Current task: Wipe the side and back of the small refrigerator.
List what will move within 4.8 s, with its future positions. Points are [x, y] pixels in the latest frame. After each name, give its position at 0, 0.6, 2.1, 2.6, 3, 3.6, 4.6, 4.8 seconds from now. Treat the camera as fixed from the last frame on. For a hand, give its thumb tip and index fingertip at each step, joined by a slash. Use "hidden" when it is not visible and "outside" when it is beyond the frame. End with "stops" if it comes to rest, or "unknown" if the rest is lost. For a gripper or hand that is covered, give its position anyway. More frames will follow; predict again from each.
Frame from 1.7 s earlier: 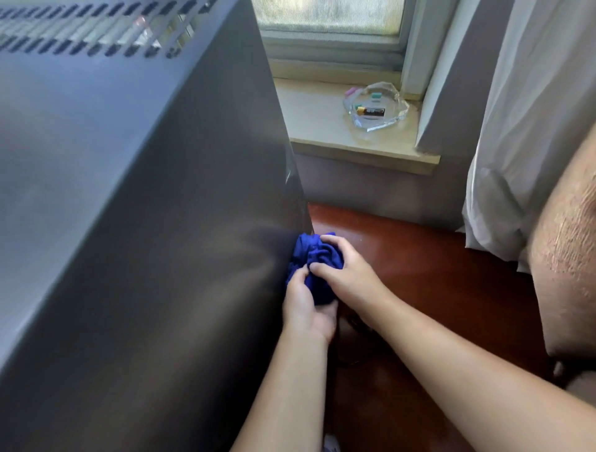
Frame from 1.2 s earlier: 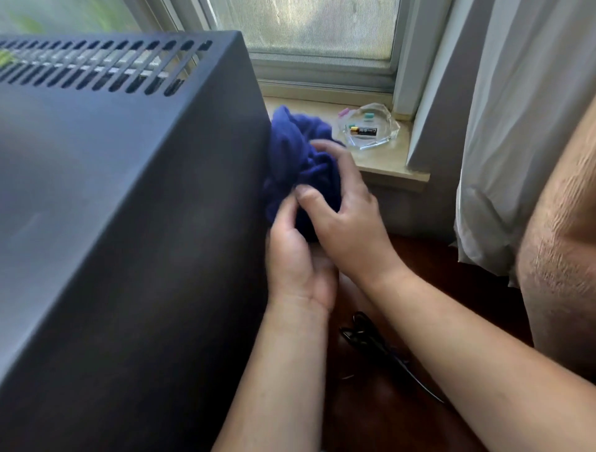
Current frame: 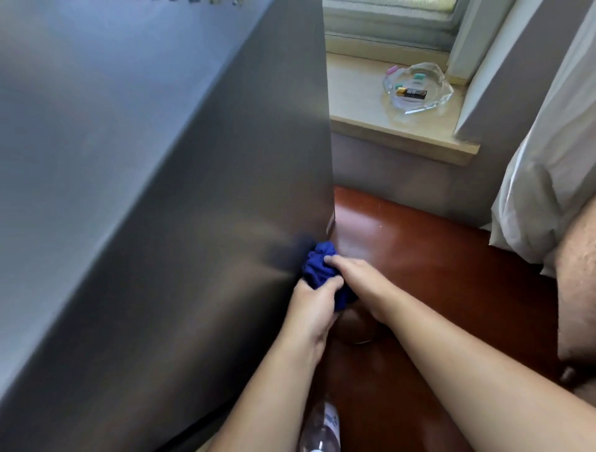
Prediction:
blue cloth: [324, 270] [304, 361] [284, 316] [236, 401] outside outside outside outside
left hand: [341, 280]/[339, 265] [319, 394]/[316, 343] [346, 392]/[352, 318] outside outside outside outside outside
right hand: [322, 261]/[317, 274] [308, 339]/[293, 359] [295, 345]/[291, 321] [210, 431]/[249, 334] outside/[242, 437] outside outside outside

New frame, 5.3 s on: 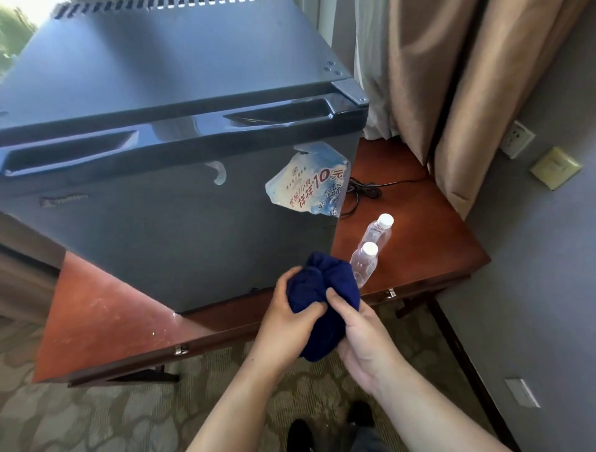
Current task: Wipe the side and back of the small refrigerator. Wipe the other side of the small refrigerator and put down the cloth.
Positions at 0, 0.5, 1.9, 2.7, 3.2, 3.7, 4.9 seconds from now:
blue cloth: [323, 300] [320, 274] [35, 395] [109, 283] [109, 255] outside outside
left hand: [322, 303]/[310, 271] [321, 280]/[318, 261] [19, 385]/[59, 373] [113, 272]/[110, 267] [114, 246]/[122, 238] outside/[6, 126] outside
right hand: [327, 294]/[320, 284] [325, 282]/[317, 266] [60, 366]/[46, 364] [130, 320]/[124, 318] [86, 292]/[73, 285] outside outside/[3, 189]

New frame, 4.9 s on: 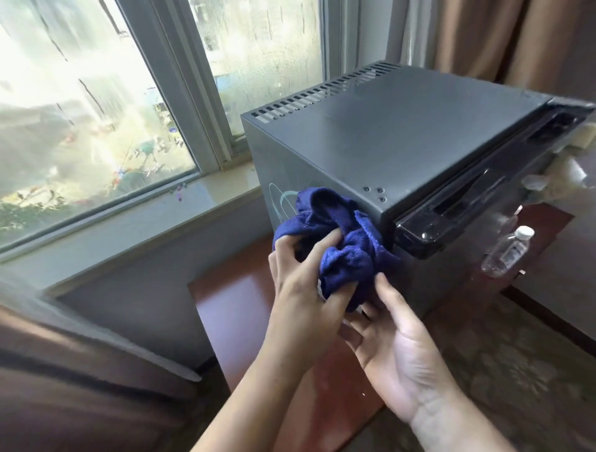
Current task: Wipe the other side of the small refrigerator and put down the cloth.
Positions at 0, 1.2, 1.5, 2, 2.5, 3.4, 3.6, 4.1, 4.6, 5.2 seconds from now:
blue cloth: [337, 244] [248, 154] [252, 162] [299, 223] [353, 276] [248, 170] [253, 182] [317, 268] [342, 306] [271, 220]
left hand: [351, 277]/[342, 232] [245, 155]/[236, 131] [241, 157]/[243, 146] [294, 225]/[292, 197] [348, 297]/[350, 250] [247, 176]/[244, 154] [250, 186]/[246, 163] [323, 286]/[308, 240] [331, 330]/[333, 275] [264, 232]/[261, 198]
right hand: [372, 279]/[347, 261] [246, 177]/[240, 171] [260, 185]/[254, 186] [313, 262]/[303, 262] [348, 295]/[335, 286] [247, 173]/[237, 176] [253, 185]/[247, 189] [330, 282]/[314, 276] [356, 322]/[342, 307] [280, 236]/[266, 228]

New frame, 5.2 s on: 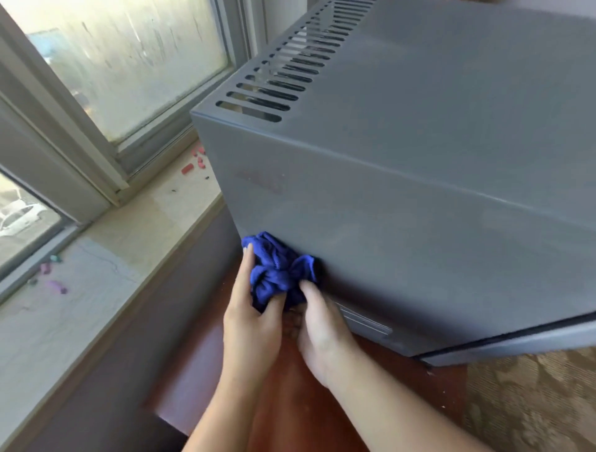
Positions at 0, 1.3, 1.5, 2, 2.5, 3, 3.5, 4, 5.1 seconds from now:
blue cloth: [278, 270] [395, 353] [321, 315] [247, 289] [305, 318] [416, 374] [372, 361] [289, 319] [429, 375]
left hand: [276, 294]/[250, 244] [379, 358]/[357, 317] [311, 320]/[295, 287] [243, 291]/[251, 275] [292, 312]/[305, 310] [389, 363]/[402, 358] [362, 356]/[369, 335] [294, 321]/[305, 317] [390, 359]/[405, 356]
right hand: [300, 287]/[274, 285] [399, 354]/[385, 347] [333, 323]/[319, 319] [268, 302]/[259, 297] [328, 332]/[327, 315] [428, 392]/[428, 367] [382, 368]/[373, 356] [314, 330]/[304, 327] [440, 390]/[434, 365]

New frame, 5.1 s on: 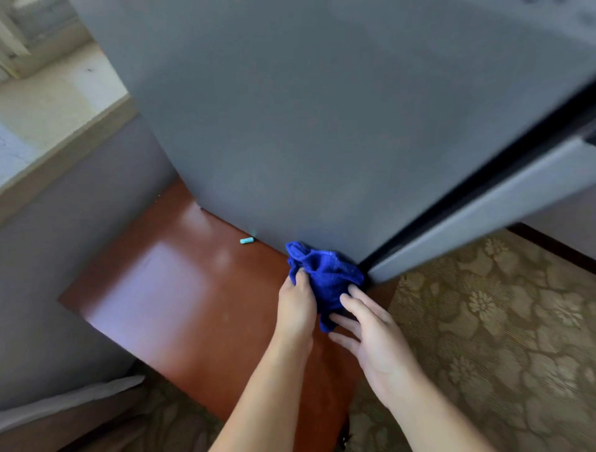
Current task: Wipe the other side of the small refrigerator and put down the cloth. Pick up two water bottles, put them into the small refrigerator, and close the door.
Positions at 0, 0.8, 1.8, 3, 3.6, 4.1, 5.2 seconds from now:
blue cloth: [324, 278] [588, 205] [288, 275] [351, 303] stops
clear water bottle with white cap: hidden [452, 134] [452, 134] [452, 134] [452, 134] [451, 129] [473, 157]
clear water bottle with white cap: hidden [444, 101] [444, 101] [444, 101] [444, 101] [444, 101] [519, 124]
left hand: [307, 274]/[324, 274] [473, 157]/[482, 179] [269, 256]/[277, 253] [579, 302]/[577, 293] outside/[568, 112] [511, 95]/[494, 75] [532, 114]/[516, 101]
right hand: [343, 301]/[348, 283] outside [338, 319]/[335, 284] outside outside [543, 56]/[540, 46] [532, 107]/[521, 99]

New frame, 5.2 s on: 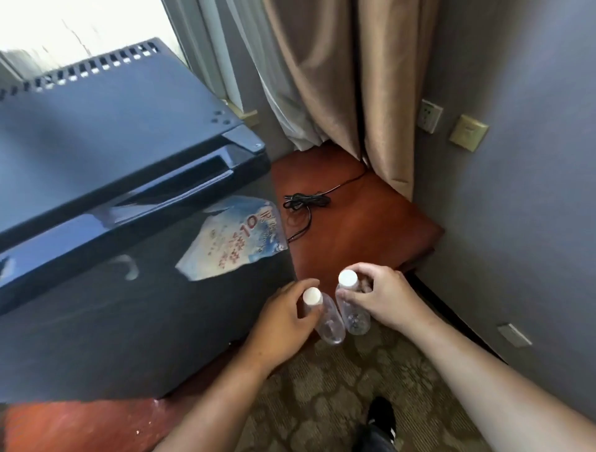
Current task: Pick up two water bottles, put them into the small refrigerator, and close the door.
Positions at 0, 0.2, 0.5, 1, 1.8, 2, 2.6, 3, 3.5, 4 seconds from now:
clear water bottle with white cap: [325, 317] [281, 358] [203, 423] outside outside outside outside outside [139, 383] [194, 301]
clear water bottle with white cap: [353, 305] [317, 352] [255, 430] outside outside outside outside outside [146, 355] [203, 290]
small refrigerator door: [140, 298] [140, 298] [140, 298] [140, 298] [191, 266] [204, 252] [250, 306] [312, 307] [423, 290] [423, 290]
left hand: [319, 304]/[320, 282] [277, 334]/[285, 302] [188, 385]/[213, 373] outside outside outside outside outside [132, 330]/[134, 320] [179, 295]/[175, 280]
right hand: [336, 296]/[342, 280] [290, 342]/[301, 317] [191, 414]/[212, 365] outside/[88, 402] outside outside outside unknown

